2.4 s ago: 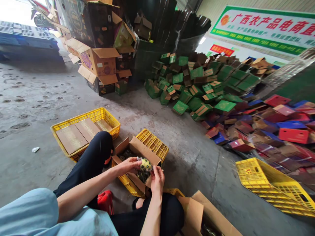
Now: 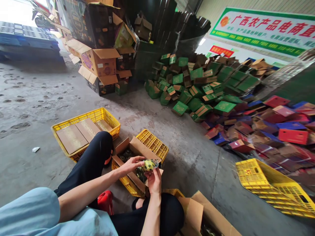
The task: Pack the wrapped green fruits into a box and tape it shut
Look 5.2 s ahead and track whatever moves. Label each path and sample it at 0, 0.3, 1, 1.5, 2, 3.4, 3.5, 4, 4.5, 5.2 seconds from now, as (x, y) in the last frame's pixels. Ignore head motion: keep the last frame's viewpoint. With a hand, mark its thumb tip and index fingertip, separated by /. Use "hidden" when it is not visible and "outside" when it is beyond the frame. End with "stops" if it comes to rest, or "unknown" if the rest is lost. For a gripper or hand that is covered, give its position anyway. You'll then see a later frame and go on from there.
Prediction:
left hand: (144, 163)/(145, 159) (143, 162)/(144, 160) (139, 156)/(138, 153) (130, 159)/(132, 156) (128, 159)/(128, 159) (141, 159)/(138, 159) (141, 158)/(137, 159) (141, 156)/(137, 158) (140, 157)/(137, 158) (141, 159)/(138, 159)

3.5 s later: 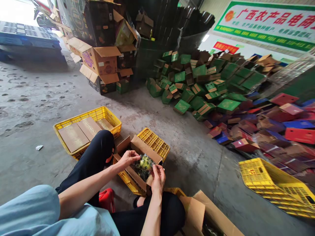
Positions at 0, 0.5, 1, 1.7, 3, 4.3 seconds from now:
left hand: (142, 157)/(138, 158) (142, 155)/(138, 157) (141, 155)/(138, 157) (142, 158)/(139, 158) (138, 162)/(139, 154) (140, 163)/(141, 150)
right hand: (154, 165)/(153, 166) (155, 165)/(154, 166) (155, 165)/(154, 166) (160, 165)/(154, 166) (153, 165)/(152, 163) (151, 165)/(152, 159)

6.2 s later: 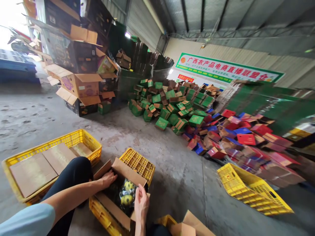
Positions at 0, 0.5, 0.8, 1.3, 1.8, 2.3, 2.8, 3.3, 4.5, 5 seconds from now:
green fruit in black-dotted clear wrap: (129, 187) (129, 185) (126, 186) (125, 197) stops
green fruit in black-dotted clear wrap: hidden hidden (116, 171) (120, 176) (125, 176) (127, 175) (127, 175) (129, 179) stops
left hand: (115, 181)/(118, 177) (113, 167)/(119, 160) (115, 168)/(119, 160) (119, 168)/(123, 167) (125, 165)/(123, 170) (125, 165)/(123, 170) (126, 162)/(123, 168) (127, 173)/(125, 176) (127, 174)/(130, 172) (128, 175)/(130, 174)
right hand: (139, 188)/(138, 184) (139, 184)/(140, 180) (125, 187)/(130, 178) (125, 176)/(124, 177) (133, 176)/(130, 184) (135, 175)/(133, 180) (136, 177)/(134, 179) (138, 180)/(136, 182) (138, 181)/(139, 179) (137, 182)/(136, 185)

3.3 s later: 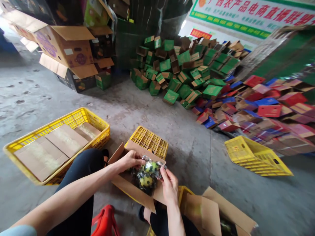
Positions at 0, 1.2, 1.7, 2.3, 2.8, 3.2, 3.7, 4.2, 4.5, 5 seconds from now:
green fruit in black-dotted clear wrap: (151, 167) (151, 166) (151, 168) (151, 165) (146, 171) (146, 172) (146, 179) stops
green fruit in black-dotted clear wrap: hidden hidden hidden hidden hidden hidden (141, 158) (148, 166) stops
left hand: (148, 162)/(144, 163) (149, 164)/(150, 158) (150, 165)/(150, 160) (147, 171)/(150, 149) (133, 165)/(133, 162) (132, 167)/(128, 163) (137, 151)/(142, 149) (147, 155)/(147, 153) (150, 162)/(150, 161) (149, 160)/(149, 158)
right hand: (161, 168)/(157, 168) (161, 169)/(161, 165) (161, 171)/(159, 173) (158, 169)/(159, 160) (154, 171)/(152, 168) (153, 171)/(151, 169) (146, 171)/(144, 167) (156, 166)/(152, 168) (158, 166)/(154, 169) (158, 166)/(157, 162)

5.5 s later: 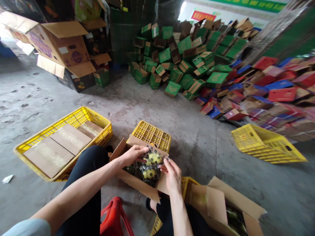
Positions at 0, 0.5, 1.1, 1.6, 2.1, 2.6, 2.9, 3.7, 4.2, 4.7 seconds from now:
green fruit in black-dotted clear wrap: (154, 157) (155, 156) (152, 156) (152, 159) (153, 158) (151, 157) (152, 158) (151, 158) (147, 160) (148, 161)
left hand: (150, 148)/(151, 153) (150, 149)/(151, 147) (148, 150)/(148, 148) (149, 149)/(148, 150) (149, 148)/(151, 149) (151, 157)/(152, 152) (151, 155)/(153, 146) (151, 160)/(154, 144) (141, 151)/(142, 145) (137, 157)/(143, 152)
right hand: (164, 158)/(163, 158) (165, 159)/(163, 158) (164, 161)/(161, 158) (163, 160)/(162, 160) (164, 160)/(164, 160) (159, 161)/(159, 154) (160, 163)/(160, 161) (160, 159)/(158, 156) (161, 159)/(160, 157) (155, 165)/(155, 159)

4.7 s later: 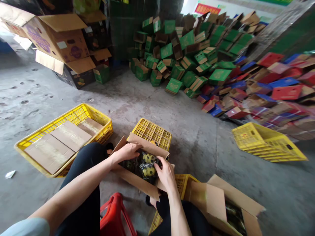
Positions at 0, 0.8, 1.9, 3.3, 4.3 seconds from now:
green fruit in black-dotted clear wrap: hidden (143, 169) (152, 156) (151, 154) (152, 157)
left hand: (137, 154)/(144, 149) (145, 159)/(148, 153) (151, 148)/(150, 144) (148, 141)/(149, 147) (153, 162)/(155, 143)
right hand: (156, 162)/(155, 157) (152, 165)/(151, 158) (151, 161)/(154, 150) (159, 160)/(158, 159) (162, 158)/(161, 155)

